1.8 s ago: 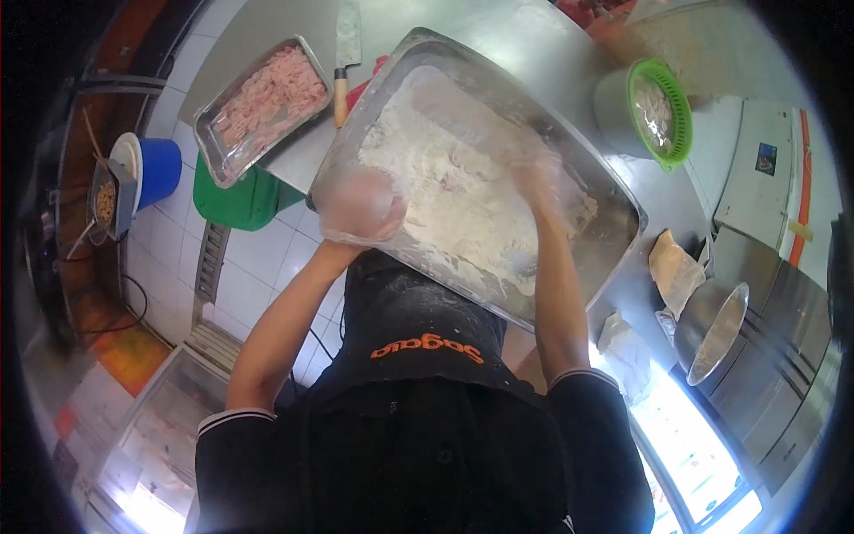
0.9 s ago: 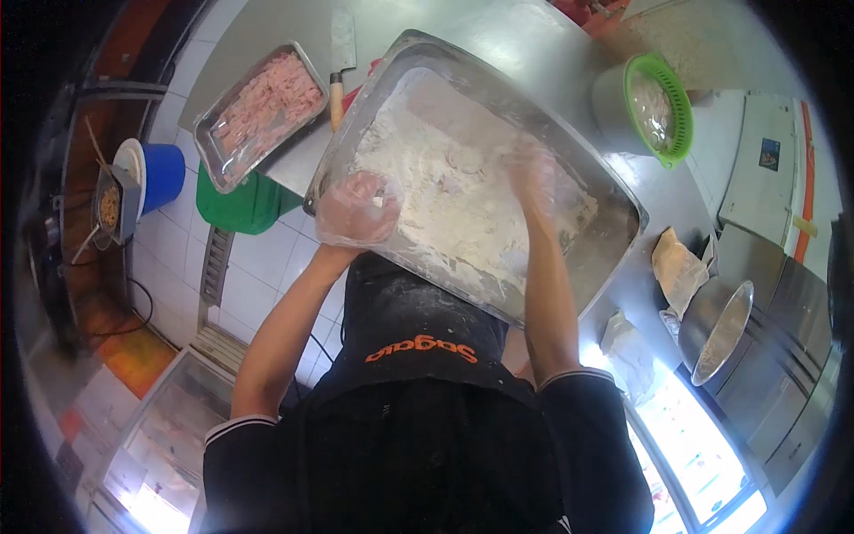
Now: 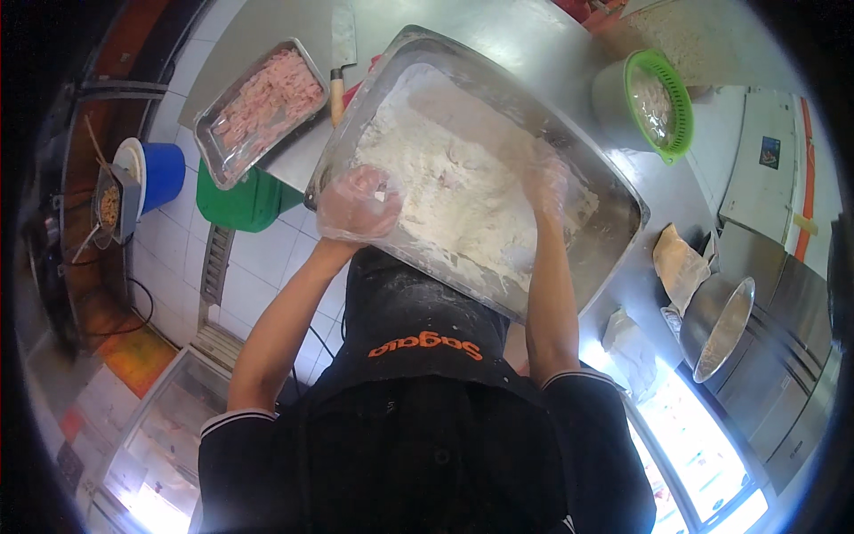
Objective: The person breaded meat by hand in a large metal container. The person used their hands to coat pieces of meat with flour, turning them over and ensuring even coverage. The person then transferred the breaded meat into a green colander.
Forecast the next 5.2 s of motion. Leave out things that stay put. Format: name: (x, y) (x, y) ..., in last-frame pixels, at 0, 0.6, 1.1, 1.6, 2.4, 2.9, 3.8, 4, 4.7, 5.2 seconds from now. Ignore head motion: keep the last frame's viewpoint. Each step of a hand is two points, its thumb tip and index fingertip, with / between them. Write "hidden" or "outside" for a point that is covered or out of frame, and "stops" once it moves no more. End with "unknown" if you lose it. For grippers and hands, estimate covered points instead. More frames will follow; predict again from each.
right hand: (527, 147)/(537, 146) (481, 165)/(482, 159) (456, 155)/(453, 153) (463, 168)/(463, 168) (628, 103)/(626, 97) (418, 231)/(426, 223) (529, 171)/(532, 162) (449, 185)/(450, 175) (493, 203)/(495, 196) (599, 162)/(599, 163)

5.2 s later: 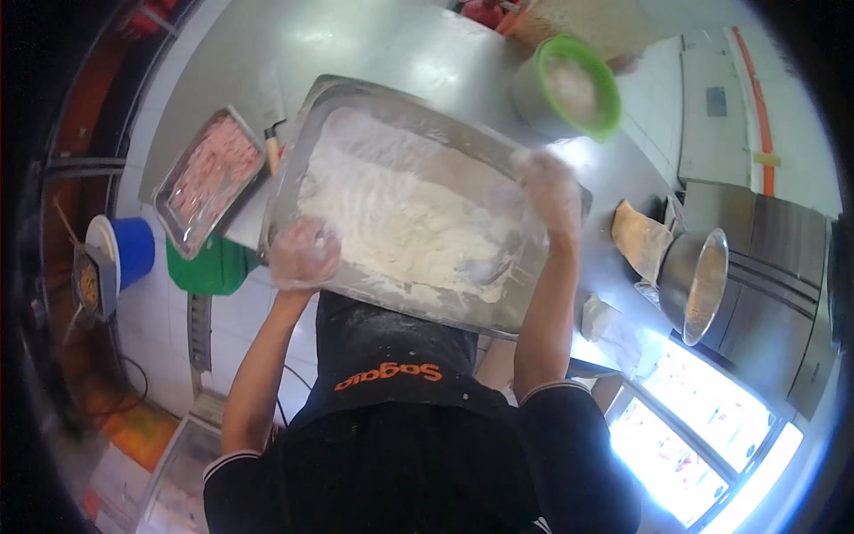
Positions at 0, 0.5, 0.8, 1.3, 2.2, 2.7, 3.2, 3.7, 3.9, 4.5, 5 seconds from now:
large metal flour pan: (420, 211) (425, 206) (416, 205) (424, 197) (442, 193) stops
left hand: (333, 234)/(327, 227) (334, 231)/(326, 218) (332, 240)/(325, 230) (335, 238)/(331, 221) (422, 252)/(421, 253) (415, 255)/(403, 254) (335, 108)/(406, 102) (341, 91)/(408, 95) (351, 95)/(409, 96) (386, 131)/(421, 127) (423, 174)/(432, 182)
right hand: (526, 162)/(528, 162) (489, 189)/(509, 185) (366, 234)/(403, 187) (317, 156)/(326, 143) (527, 212)/(471, 158) (493, 176)/(477, 170) (402, 193)/(390, 198) (388, 212)/(400, 211) (382, 195)/(403, 182) (407, 164)/(439, 144) (484, 161)/(458, 139)

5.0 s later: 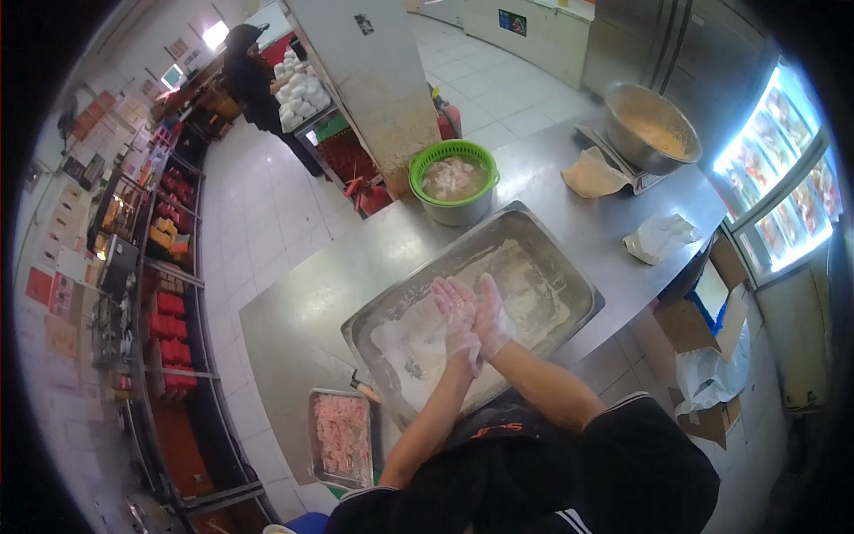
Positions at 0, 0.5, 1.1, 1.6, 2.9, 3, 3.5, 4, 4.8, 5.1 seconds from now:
left hand: (452, 320)/(462, 317) (462, 326)/(478, 320) (384, 323)/(397, 305) (369, 326)/(391, 289) (422, 345)/(508, 279) (367, 344)/(439, 263) (447, 385)/(433, 378) (447, 387)/(439, 383) stops
right hand: (459, 279)/(440, 284) (451, 330)/(448, 308) (437, 342)/(449, 334) (454, 361)/(450, 355) (454, 370)/(453, 383) (449, 378)/(451, 390) (486, 173)/(499, 175) (477, 167)/(490, 169) (484, 165)/(492, 172) (477, 168)/(487, 171)

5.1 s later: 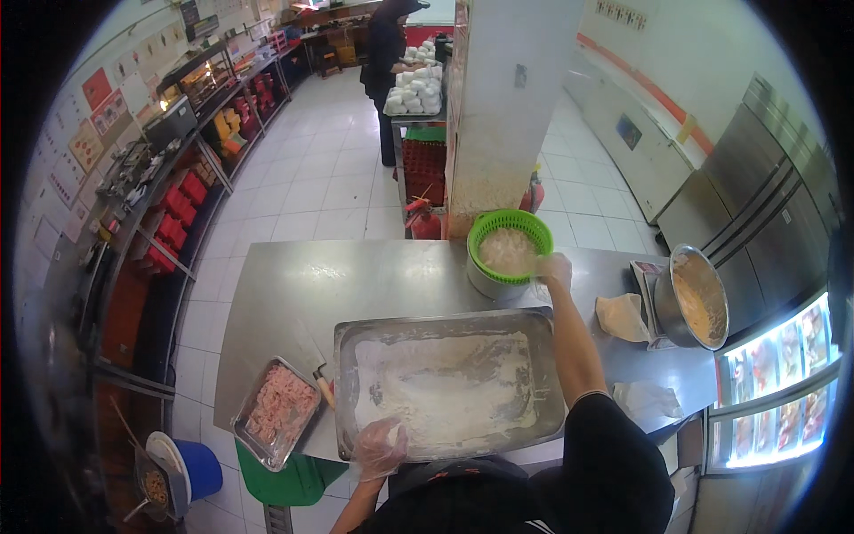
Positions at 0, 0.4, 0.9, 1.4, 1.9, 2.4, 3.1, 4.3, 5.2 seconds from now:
large metal flour pan: (450, 384) (451, 384) (463, 356) (476, 343) (472, 347) (475, 345) (475, 344) (474, 345) (468, 346)
green plastic colander: (510, 246) (515, 239) (523, 217) (522, 225) (522, 226) (528, 224) (535, 220) (536, 227) (539, 227)
pile of floured meat pieces: (507, 251) (511, 244) (516, 225) (515, 228) (516, 231) (521, 229) (527, 226) (526, 238) (528, 241)
left hand: (402, 429)/(397, 421) (427, 456)/(419, 442) (434, 426)/(436, 419) (434, 405)/(430, 399) (444, 402)/(430, 392) (445, 397)/(434, 387) (445, 395)/(434, 387) (445, 395)/(433, 386) (440, 392)/(427, 389)
right hand: (540, 257)/(547, 265) (540, 252)/(536, 257) (545, 247)/(540, 249) (542, 256)/(542, 252) (547, 254)/(541, 254) (550, 253)/(546, 250) (555, 249)/(550, 244) (547, 259)/(549, 255) (551, 260)/(550, 258)

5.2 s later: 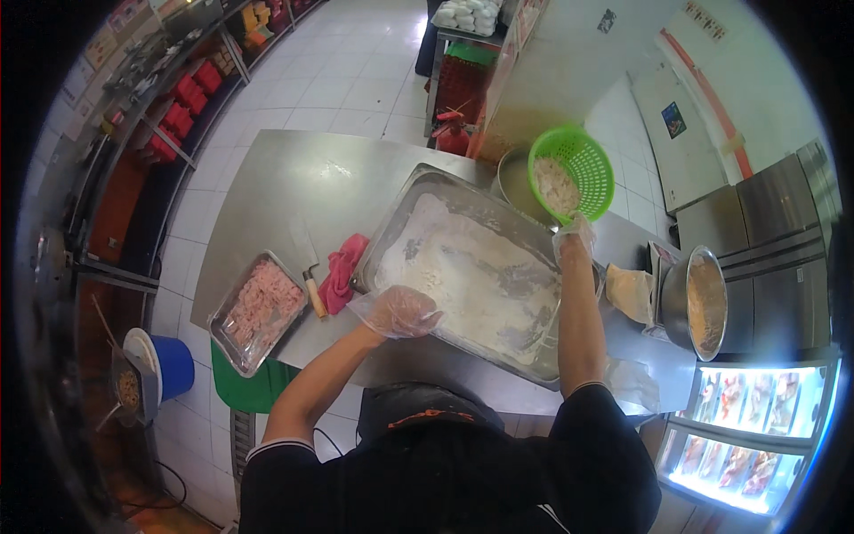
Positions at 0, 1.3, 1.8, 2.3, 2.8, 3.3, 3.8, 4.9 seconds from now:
large metal flour pan: (470, 275) (476, 282) (460, 304) (468, 308) stops
green plastic colander: (571, 175) (493, 227) (546, 180) (544, 187) stops
clear plastic flour bag: (631, 383) (631, 383) (631, 383) (631, 383) (631, 390) (630, 356) (493, 318) (486, 330)
pile of floured meat pieces: (555, 186) (439, 315) (439, 315) (439, 315) (439, 315) (439, 315) (439, 315) hidden
left hand: (434, 318)/(421, 313) (429, 320)/(414, 319) (409, 349)/(398, 356) (568, 389)/(568, 372) (650, 391)/(649, 386) (620, 320)/(615, 316) (438, 292)/(439, 294) (447, 297)/(448, 296)
right hand: (575, 211)/(575, 209) (529, 262)/(533, 255) (557, 209)/(552, 210) (573, 426)/(559, 429) (601, 430)/(586, 433) (631, 404)/(629, 381) (532, 365)/(563, 337) (526, 380)/(536, 356)

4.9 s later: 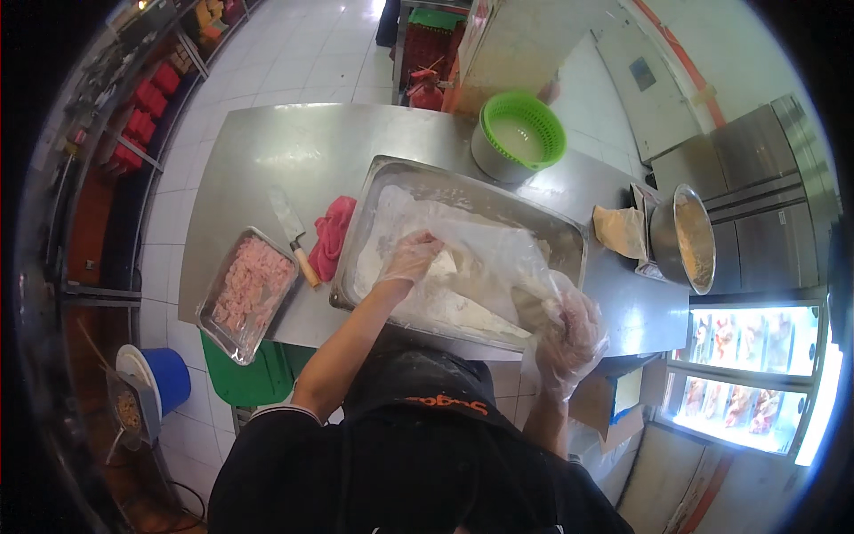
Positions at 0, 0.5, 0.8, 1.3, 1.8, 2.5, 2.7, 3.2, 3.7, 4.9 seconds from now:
clear plastic flour bag: (490, 267) (490, 263) (496, 264) (506, 264) (516, 263) (503, 259) (501, 256) (582, 267) (586, 306) (595, 295)
left hand: (444, 241)/(444, 241) (439, 245)/(440, 245) (442, 239)/(444, 240) (441, 239)/(444, 239) (438, 236)/(440, 230) (435, 244)/(438, 235) (430, 235)/(432, 227) (425, 236)/(427, 230) (404, 243)/(403, 238) (422, 256)/(405, 260)
right hand: (547, 302)/(555, 275) (556, 309)/(567, 284) (557, 306)/(568, 283) (593, 298)/(599, 278) (586, 278)/(585, 270) (568, 286)/(574, 273) (569, 285)/(574, 271) (585, 321)/(584, 312) (586, 348)/(585, 346) (434, 281)/(440, 275)

